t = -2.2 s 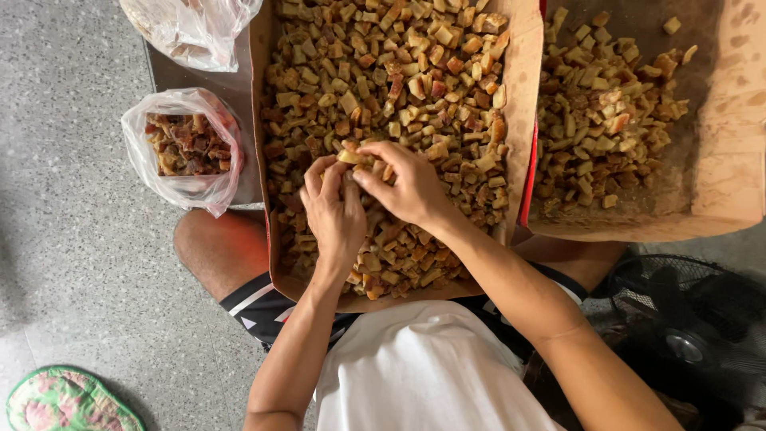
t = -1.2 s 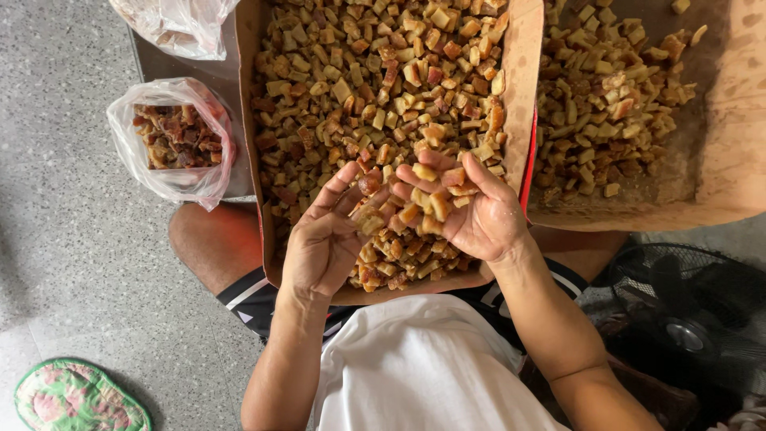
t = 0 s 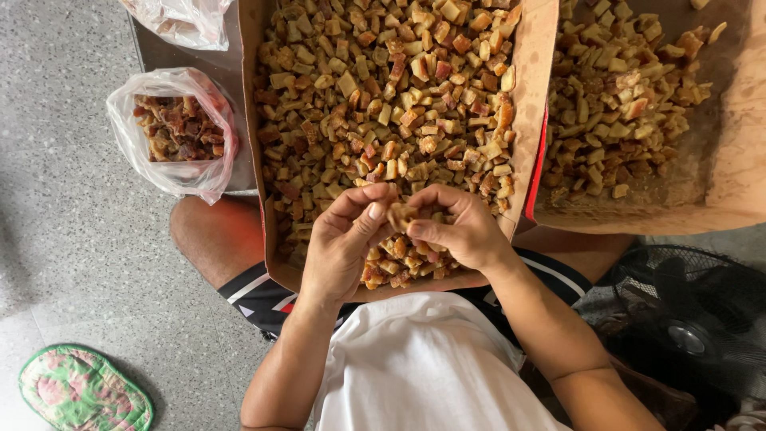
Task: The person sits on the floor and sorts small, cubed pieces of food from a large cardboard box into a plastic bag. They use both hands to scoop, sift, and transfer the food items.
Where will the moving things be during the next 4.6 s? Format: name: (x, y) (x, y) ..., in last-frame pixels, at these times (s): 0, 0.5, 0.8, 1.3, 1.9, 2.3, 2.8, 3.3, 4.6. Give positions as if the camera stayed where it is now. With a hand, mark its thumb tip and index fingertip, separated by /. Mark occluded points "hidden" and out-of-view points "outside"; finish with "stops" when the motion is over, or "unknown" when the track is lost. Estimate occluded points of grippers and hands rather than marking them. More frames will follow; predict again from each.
handful of fried food cubes: (403, 218) (414, 226) (415, 230) (409, 216) (400, 220) (413, 222) (634, 114) hidden hidden
left hand: (373, 208)/(383, 191) (392, 232)/(397, 202) (405, 240)/(404, 213) (395, 213)/(398, 203) (384, 210)/(393, 224) (374, 231)/(386, 186) (396, 250)/(366, 190) (423, 215)/(396, 187) (317, 190)/(354, 181)
right hand: (411, 228)/(403, 216) (439, 222)/(424, 213) (435, 221)/(419, 222) (423, 222)/(418, 212) (406, 223)/(402, 224) (434, 187)/(409, 190) (635, 109)/(637, 101) (435, 158)/(436, 133) (431, 195)/(412, 168)

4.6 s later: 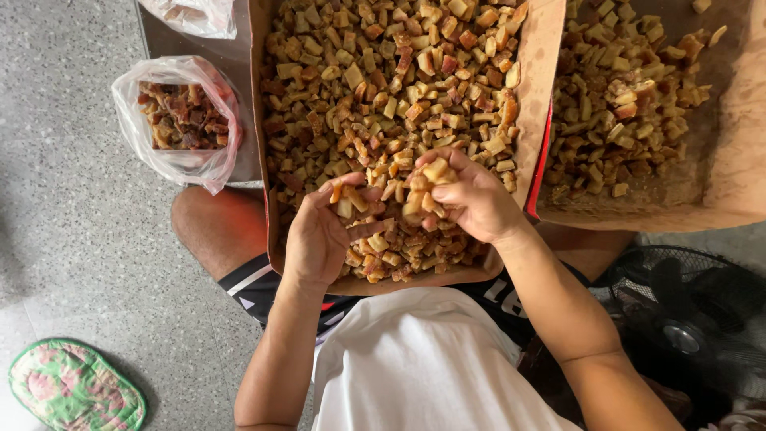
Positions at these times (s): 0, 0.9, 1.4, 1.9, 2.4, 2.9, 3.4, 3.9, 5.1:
handful of fried food cubes: (409, 194) (411, 201) (437, 224) (484, 185) hidden hidden hidden hidden hidden
partly filled cardboard box of food cubes: (659, 98) (659, 98) (659, 98) (659, 98) (659, 98) (659, 98) (659, 98) (674, 123) (653, 118)
left hand: (324, 186)/(360, 178) (338, 189)/(352, 171) (426, 231)/(432, 209) (403, 211)/(406, 185) (339, 196)/(337, 180) (361, 190)/(354, 167) (373, 194)/(352, 159) (350, 173)/(343, 166) (407, 187)/(363, 133)
right hand: (436, 192)/(417, 166) (457, 167)/(409, 153) (440, 184)/(410, 185) (505, 158)/(491, 161) (562, 157)/(624, 91) (603, 87)/(627, 39) (525, 125)/(530, 154) (538, 180)/(557, 157) (404, 220)/(420, 120)

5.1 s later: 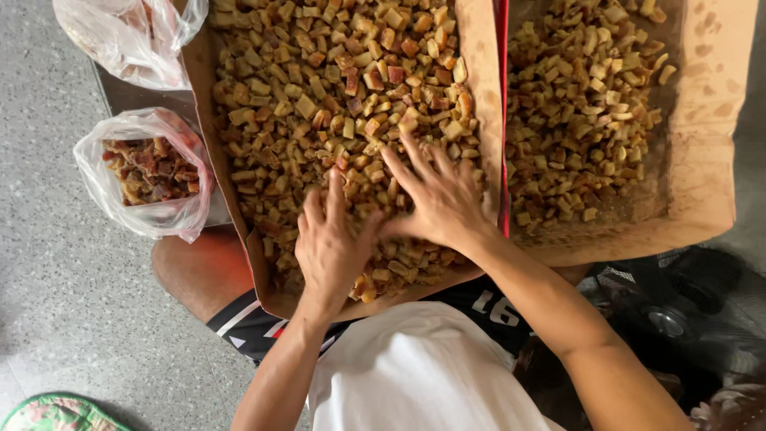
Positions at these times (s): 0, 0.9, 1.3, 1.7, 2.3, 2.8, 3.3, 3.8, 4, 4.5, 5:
handful of fried food cubes: hidden (367, 202) (386, 208) (389, 214) (389, 219) (388, 214) (387, 215) (389, 217) (386, 219) (386, 219) (400, 236)
left hand: (382, 216)/(334, 169) (339, 191)/(353, 179) (322, 202)/(353, 187) (308, 199)/(363, 186) (318, 202)/(353, 185) (313, 201)/(346, 178) (321, 216)/(352, 181) (314, 213)/(356, 181) (320, 222)/(352, 180) (316, 228)/(351, 184) (402, 248)/(417, 235)
right hand: (386, 246)/(391, 150) (369, 225)/(372, 178) (447, 166)/(410, 168) (440, 173)/(405, 169) (432, 184)/(405, 169) (428, 187)/(398, 166) (441, 175)/(407, 165) (444, 175)/(409, 163) (444, 196)/(401, 168) (443, 188)/(405, 176) (396, 198)/(381, 205)

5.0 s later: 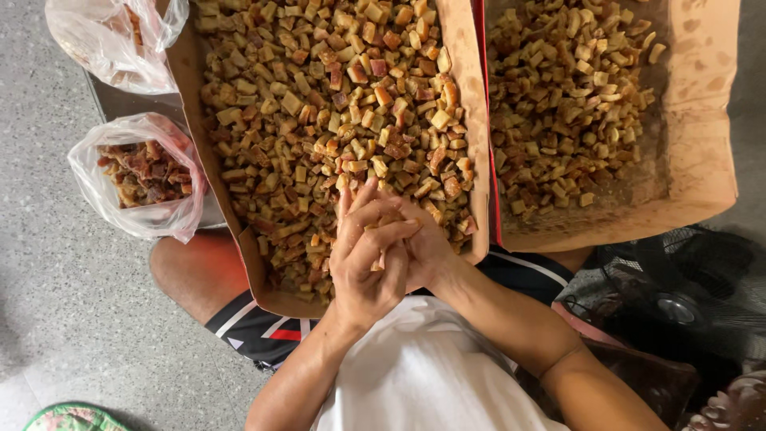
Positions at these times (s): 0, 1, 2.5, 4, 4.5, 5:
handful of fried food cubes: hidden hidden (362, 204) (367, 212) (388, 213) (410, 200)
left hand: (391, 239)/(404, 224) (374, 212)/(355, 195) (304, 206)/(330, 187) (324, 263)/(340, 184) (363, 264)/(372, 183) (276, 218)/(306, 175)
right hand: (385, 189)/(368, 197) (378, 143)/(385, 82) (408, 157)/(373, 158) (425, 209)/(377, 158) (417, 164)/(373, 171) (425, 159)/(400, 163)

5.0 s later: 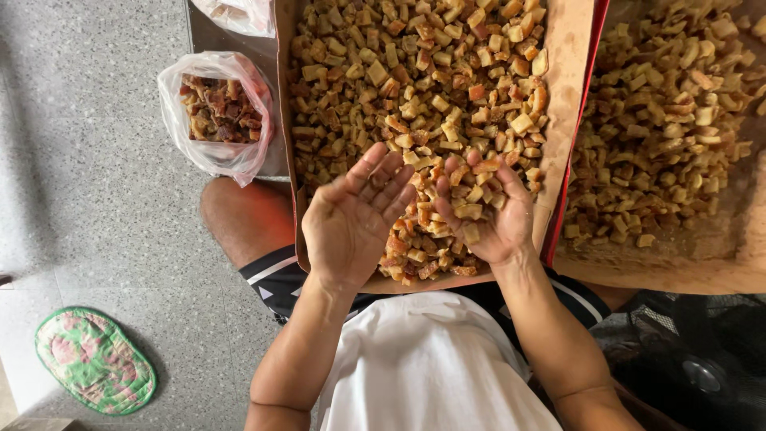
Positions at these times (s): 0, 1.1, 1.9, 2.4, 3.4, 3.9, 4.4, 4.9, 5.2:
handful of fried food cubes: (475, 195) (462, 197) (454, 201) (590, 172) hidden hidden hidden hidden hidden
handful of fried food cubes: hidden hidden hidden hidden (405, 206) (443, 200) (453, 203) (439, 207) (433, 211)
left hand: (347, 183)/(382, 147) (373, 189)/(376, 171) (430, 202)/(425, 197) (400, 217)/(400, 195) (356, 188)/(383, 175) (374, 195)/(398, 179) (390, 191)/(414, 181) (404, 201)/(412, 179) (398, 202)/(398, 180)
right hand: (500, 158)/(477, 156) (488, 158)/(464, 158) (480, 167)/(458, 169) (635, 147)/(613, 159) (438, 241)/(426, 192) (479, 167)/(443, 161) (483, 166)/(441, 160) (473, 175)/(429, 170) (469, 177)/(428, 172)

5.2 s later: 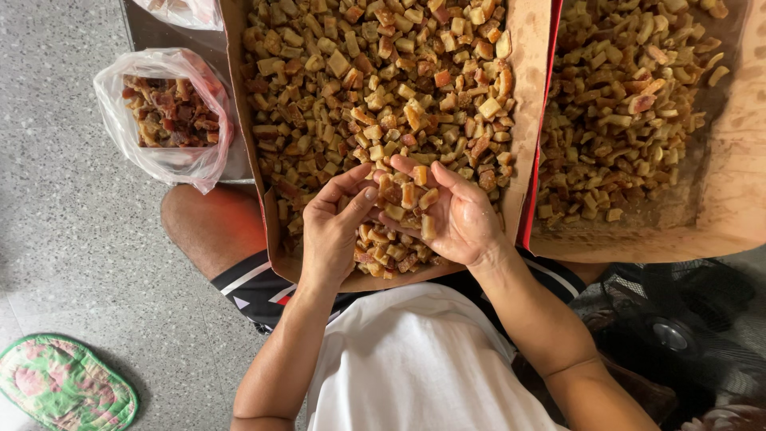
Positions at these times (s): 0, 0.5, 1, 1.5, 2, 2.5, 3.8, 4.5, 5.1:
handful of fried food cubes: (406, 200) (425, 198) (566, 153) hidden hidden hidden hidden hidden hidden
handful of fried food cubes: hidden hidden hidden hidden hidden (412, 183) (418, 193) (412, 204) (413, 209)
left hand: (369, 192)/(368, 170) (386, 210)/(387, 166) (384, 232)/(369, 209) (392, 216)/(370, 175) (399, 206)/(379, 171) (365, 172)/(383, 155) (368, 204)/(394, 165) (399, 212)/(391, 192) (375, 205)/(396, 207)
right hand: (439, 162)/(397, 160) (446, 162)/(422, 165) (596, 129)/(582, 131) (511, 207)/(526, 165) (410, 233)/(420, 173) (440, 162)/(420, 144) (470, 168)/(460, 154) (400, 210)/(406, 187) (429, 195)/(416, 195)

